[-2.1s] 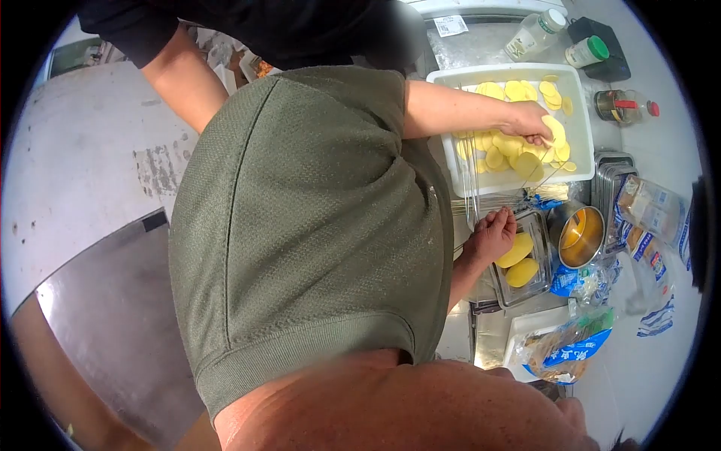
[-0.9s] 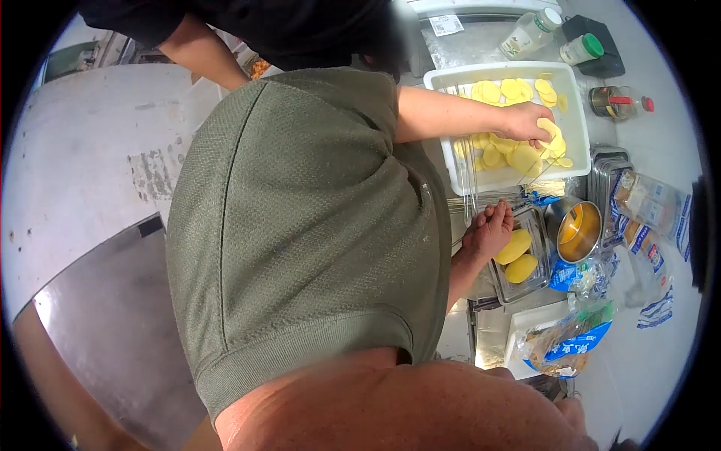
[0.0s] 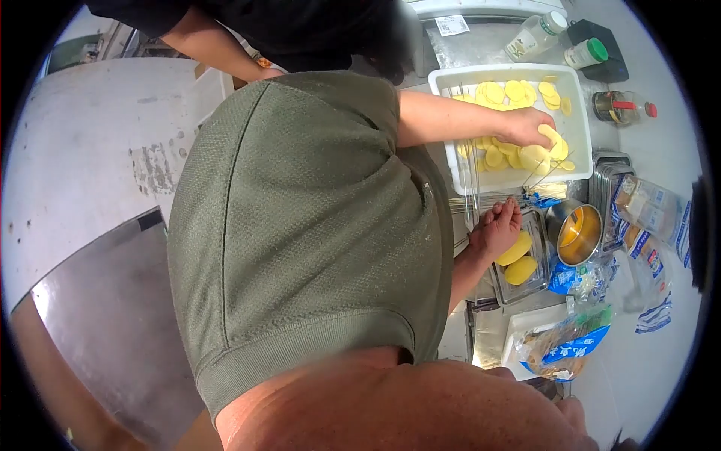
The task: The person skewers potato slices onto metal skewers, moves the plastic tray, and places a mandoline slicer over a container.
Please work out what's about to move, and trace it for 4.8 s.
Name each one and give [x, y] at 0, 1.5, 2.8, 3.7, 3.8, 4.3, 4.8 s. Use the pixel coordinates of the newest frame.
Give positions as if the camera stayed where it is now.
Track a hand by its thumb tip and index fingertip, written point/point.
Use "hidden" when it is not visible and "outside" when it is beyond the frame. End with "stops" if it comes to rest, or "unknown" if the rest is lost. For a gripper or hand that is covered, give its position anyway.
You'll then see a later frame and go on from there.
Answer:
left hand: [550, 150]/[550, 137] [547, 163]/[545, 158] [548, 164]/[536, 163] [561, 125]/[555, 125] [561, 124]/[555, 124] [562, 130]/[554, 129] [558, 134]/[550, 132]
right hand: [510, 201]/[510, 201] [516, 198]/[514, 200] [521, 191]/[519, 188] [509, 211]/[516, 205] [508, 212]/[514, 205] stops

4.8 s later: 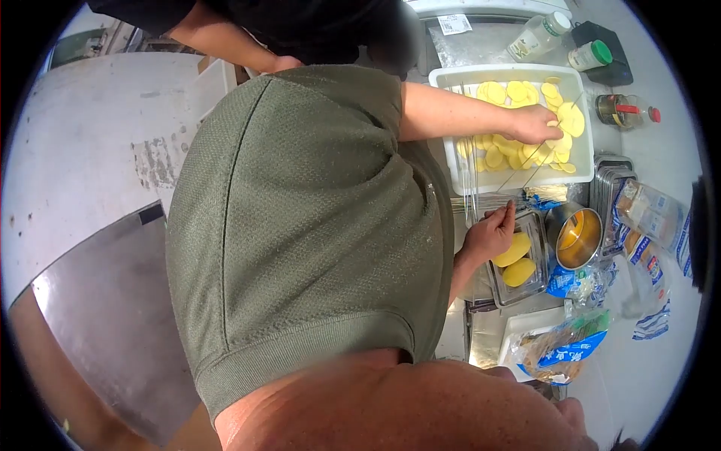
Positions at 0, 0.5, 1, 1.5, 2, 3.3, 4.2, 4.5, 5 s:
pair of metal skewers with potato slices: [543, 154] [542, 156] [541, 157] [541, 159] [543, 160] [531, 174] [460, 136] hidden hidden
bundle of metal potato skewers: [469, 154] [469, 154] [469, 154] [469, 154] [469, 154] [469, 154] [458, 145] [456, 133] [487, 125]
left hand: [559, 136]/[550, 134] [561, 139]/[552, 141] [563, 139]/[554, 145] [560, 145]/[560, 144] [563, 144]/[570, 139] [550, 148]/[543, 154] [441, 86]/[436, 90] [449, 106]/[445, 110] [483, 113]/[481, 119]
right hand: [504, 209]/[509, 202] [500, 207]/[507, 201] [501, 204]/[511, 201] [505, 203]/[512, 199] [507, 207]/[509, 200] [507, 203]/[511, 198] [461, 179]/[475, 176] [462, 173]/[473, 174] [476, 184]/[482, 189]

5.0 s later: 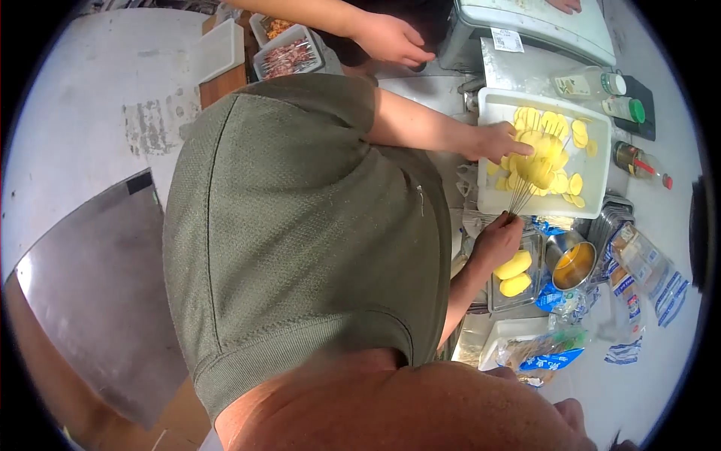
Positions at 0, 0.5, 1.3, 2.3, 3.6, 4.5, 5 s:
bundle of metal potato skewers: [534, 167] [549, 152] [546, 68] hidden hidden hidden hidden
left hand: [529, 149]/[521, 150] [550, 109]/[564, 126] [546, 94]/[549, 119] [485, 83]/[481, 85] [462, 366]/[464, 360] [411, 389]/[417, 384] [412, 406]/[417, 403]
right hand: [506, 212]/[509, 217] [511, 198]/[520, 199] [508, 121]/[514, 111] [487, 149]/[496, 146] [323, 311]/[321, 314] [330, 313]/[328, 305] [342, 354]/[343, 348]

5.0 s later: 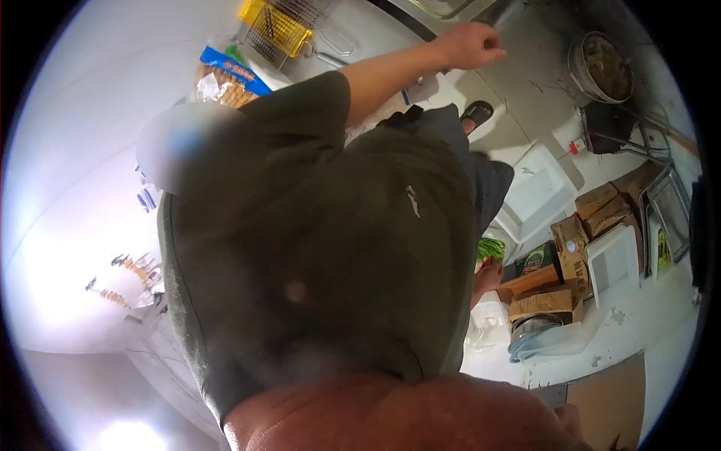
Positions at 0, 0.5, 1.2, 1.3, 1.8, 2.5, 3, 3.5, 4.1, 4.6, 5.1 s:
left hand: [503, 58]/[493, 50] [506, 27]/[493, 24] [550, 21]/[540, 15] [565, 17]/[559, 13] [551, 36]/[550, 39] [462, 248]/[465, 246] [481, 256]/[488, 252] [475, 276]/[478, 271] [431, 314]/[436, 308] [425, 300]/[431, 297] [429, 293]/[437, 287]
right hand: [500, 259]/[494, 256] [523, 225]/[518, 220] [563, 203]/[556, 202] [580, 190]/[573, 191] [622, 104]/[618, 109] [391, 81]/[399, 77] [357, 146]/[363, 139] [366, 224]/[370, 216] [363, 236]/[364, 231] [325, 241]/[327, 239] [300, 261]/[302, 257]

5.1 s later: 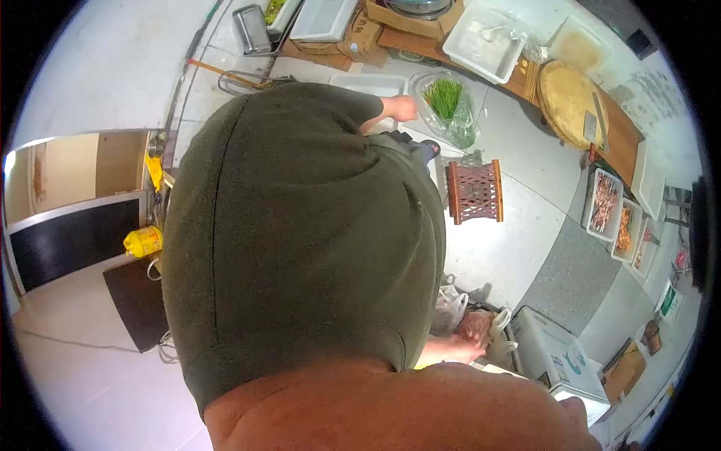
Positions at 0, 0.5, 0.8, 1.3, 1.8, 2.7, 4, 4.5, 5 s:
white plastic tray: [482, 408] [484, 406] [486, 406] [485, 409] [498, 408] [542, 311] [537, 291] [541, 294] [537, 298]
pile of loose potato slices: [487, 404] [490, 406] [491, 407] [486, 402] [492, 403] [534, 302] [526, 273] [526, 276] [518, 277]
left hand: [415, 119]/[406, 117] [425, 116]/[419, 115] [421, 117]/[418, 118] [420, 111]/[414, 111] [435, 123]/[428, 120] [529, 222]/[525, 215] [569, 250]/[587, 252] [558, 282]/[570, 273] [547, 286]/[555, 271]
right hand: [477, 309]/[475, 307] [491, 347]/[489, 344] [476, 394]/[478, 386] [478, 395]/[475, 388] [473, 398]/[475, 397] [489, 338]/[491, 344] [489, 316]/[507, 311] [490, 315]/[511, 313] [491, 319]/[512, 316]

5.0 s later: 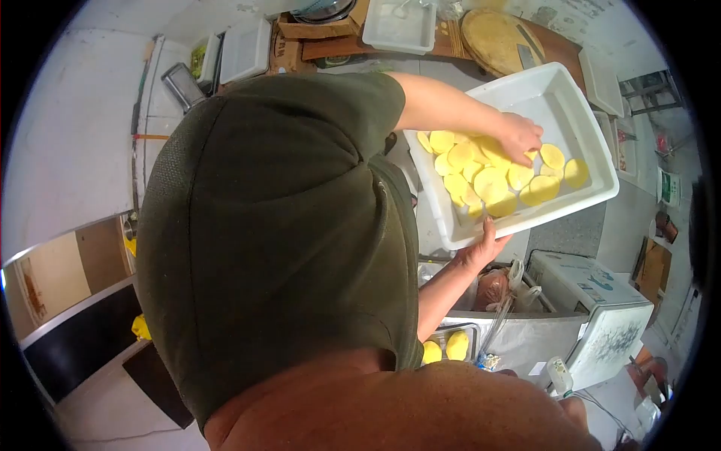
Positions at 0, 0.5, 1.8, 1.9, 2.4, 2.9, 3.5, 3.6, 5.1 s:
white plastic tray: [513, 156] [512, 153] [498, 154] [502, 154] [511, 143] [491, 97] outside outside outside
pile of loose potato slices: [492, 169] [486, 172] [478, 165] [480, 165] [484, 150] [466, 109] [405, 14] [405, 14] [335, 15]
left hand: [527, 167]/[528, 152] [554, 190]/[561, 176] [414, 139]/[413, 131] [372, 134]/[369, 128] [261, 195]/[260, 198] [271, 195]/[273, 197] [265, 231]/[266, 235] [267, 234]/[268, 238] [288, 180]/[292, 186]
right hand: [488, 220]/[510, 213] [485, 217]/[505, 210] [491, 199]/[508, 192] [494, 201]/[513, 192] [508, 200]/[517, 192] [488, 142]/[510, 136] [424, 23]/[461, 13] [421, 21]/[460, 11] outside

